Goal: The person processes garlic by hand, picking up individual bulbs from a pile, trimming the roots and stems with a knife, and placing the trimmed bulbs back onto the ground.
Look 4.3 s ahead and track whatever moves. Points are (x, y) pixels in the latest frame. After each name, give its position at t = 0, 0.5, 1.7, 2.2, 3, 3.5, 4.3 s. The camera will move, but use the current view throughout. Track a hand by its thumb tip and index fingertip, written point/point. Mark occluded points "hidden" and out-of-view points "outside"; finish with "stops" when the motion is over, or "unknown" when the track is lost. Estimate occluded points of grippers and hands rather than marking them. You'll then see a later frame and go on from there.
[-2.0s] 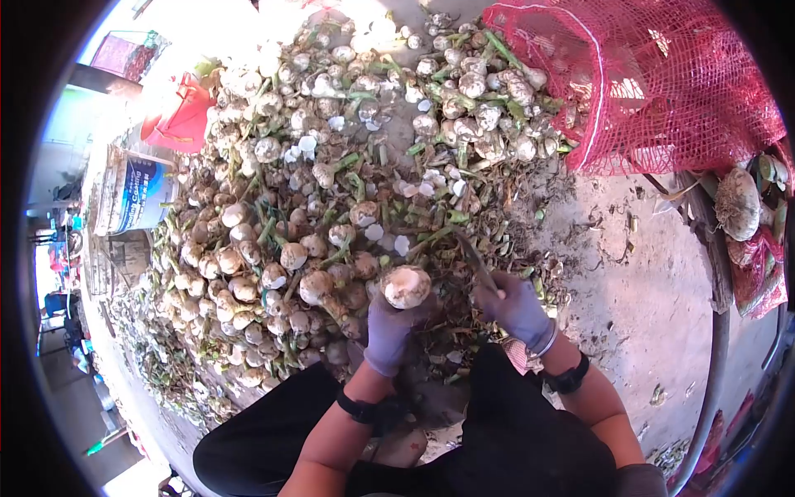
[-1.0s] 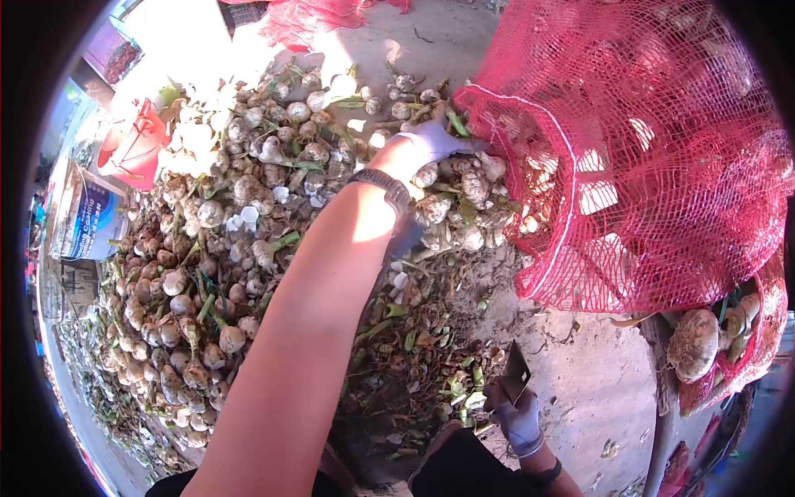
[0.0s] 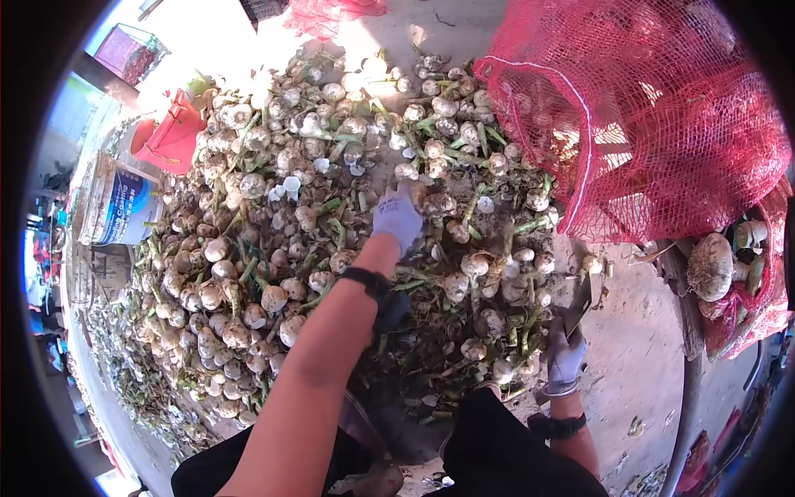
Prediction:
broad-bladed knife: (578, 304) (470, 359) (432, 318) (425, 296) (411, 398) (470, 323) (457, 304)
garlic bulb with green stem: (414, 194) (454, 310) (241, 357) hidden hidden hidden hidden
left hand: (414, 211)/(411, 188) (467, 341)/(448, 274) (231, 351)/(236, 332) (406, 355)/(397, 331) (434, 374)/(408, 331) (415, 360)/(390, 330) (446, 367)/(418, 311)
right hand: (557, 322)/(556, 310) (500, 357)/(508, 334) (441, 335)/(451, 328) (447, 295)/(445, 275) (454, 391)/(455, 364) (473, 345)/(483, 339) (448, 355)/(452, 343)

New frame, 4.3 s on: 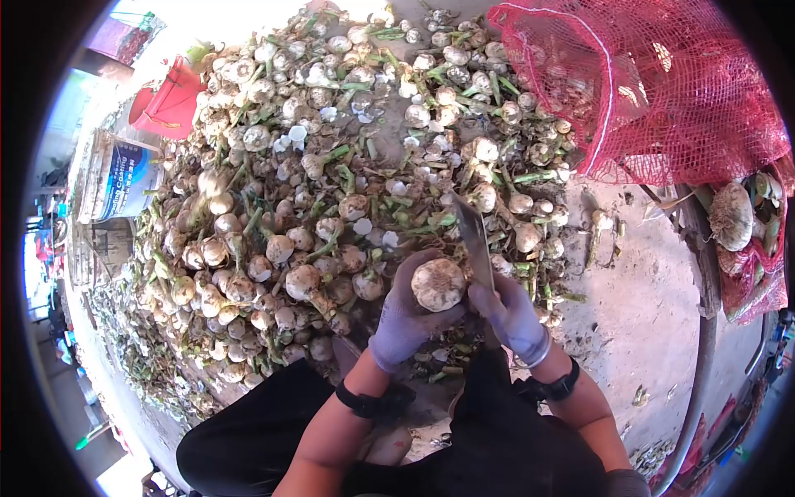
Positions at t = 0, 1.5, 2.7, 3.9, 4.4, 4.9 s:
broad-bladed knife: (475, 246) (466, 284) (461, 285) (476, 266) (463, 289) (468, 275)
garlic bulb with thick stem: hidden hidden hidden (423, 300) (425, 324) (311, 279)
left hand: (464, 312)/(434, 251) (439, 307)/(436, 267) (427, 291)/(409, 270) (455, 321)/(428, 284) (449, 351)/(442, 306) (328, 275)/(325, 240)
right hand: (466, 300)/(469, 288) (466, 311)/(472, 281) (461, 317)/(461, 322) (482, 303)/(490, 286) (491, 300)/(495, 288) (468, 298)/(473, 302)

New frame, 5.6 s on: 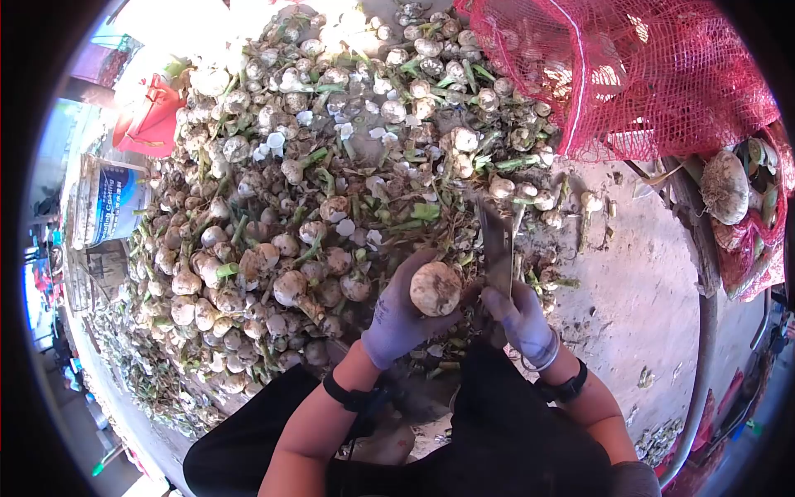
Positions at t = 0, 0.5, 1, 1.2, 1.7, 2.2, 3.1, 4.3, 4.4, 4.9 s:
broad-bladed knife: (497, 251) (442, 341) (453, 255) (465, 196) (490, 269) (479, 256) (471, 271) (445, 245) (464, 202) (433, 297)
large tan garlic bulb: (436, 288) (430, 311) (314, 297) (190, 312) stops
dirt-flecked garlic bulb: hidden hidden hidden hidden (431, 288) (427, 323) hidden hidden hidden hidden
whitish garlic bulb: hidden hidden hidden hidden hidden hidden (445, 264) (289, 297) (272, 295) (202, 283)
white garlic bulb: hidden hidden hidden hidden hidden hidden (479, 198) (479, 198) (479, 198) (419, 277)
left hand: (451, 313)/(433, 258) (448, 339)/(435, 294) (337, 299)/(329, 266) (221, 301)/(225, 272) (457, 318)/(430, 260) (447, 343)/(435, 300) (434, 280)/(432, 261) (293, 290)/(299, 270) (235, 299)/(244, 274) (437, 303)/(416, 260)
right hand: (473, 302)/(475, 297) (470, 328)/(470, 307) (463, 289)/(469, 295) (501, 205)/(507, 186) (471, 297)/(474, 285) (499, 274)/(504, 264) (471, 292)/(480, 272) (448, 278)/(459, 281) (472, 235)/(487, 232) (460, 301)/(463, 275)

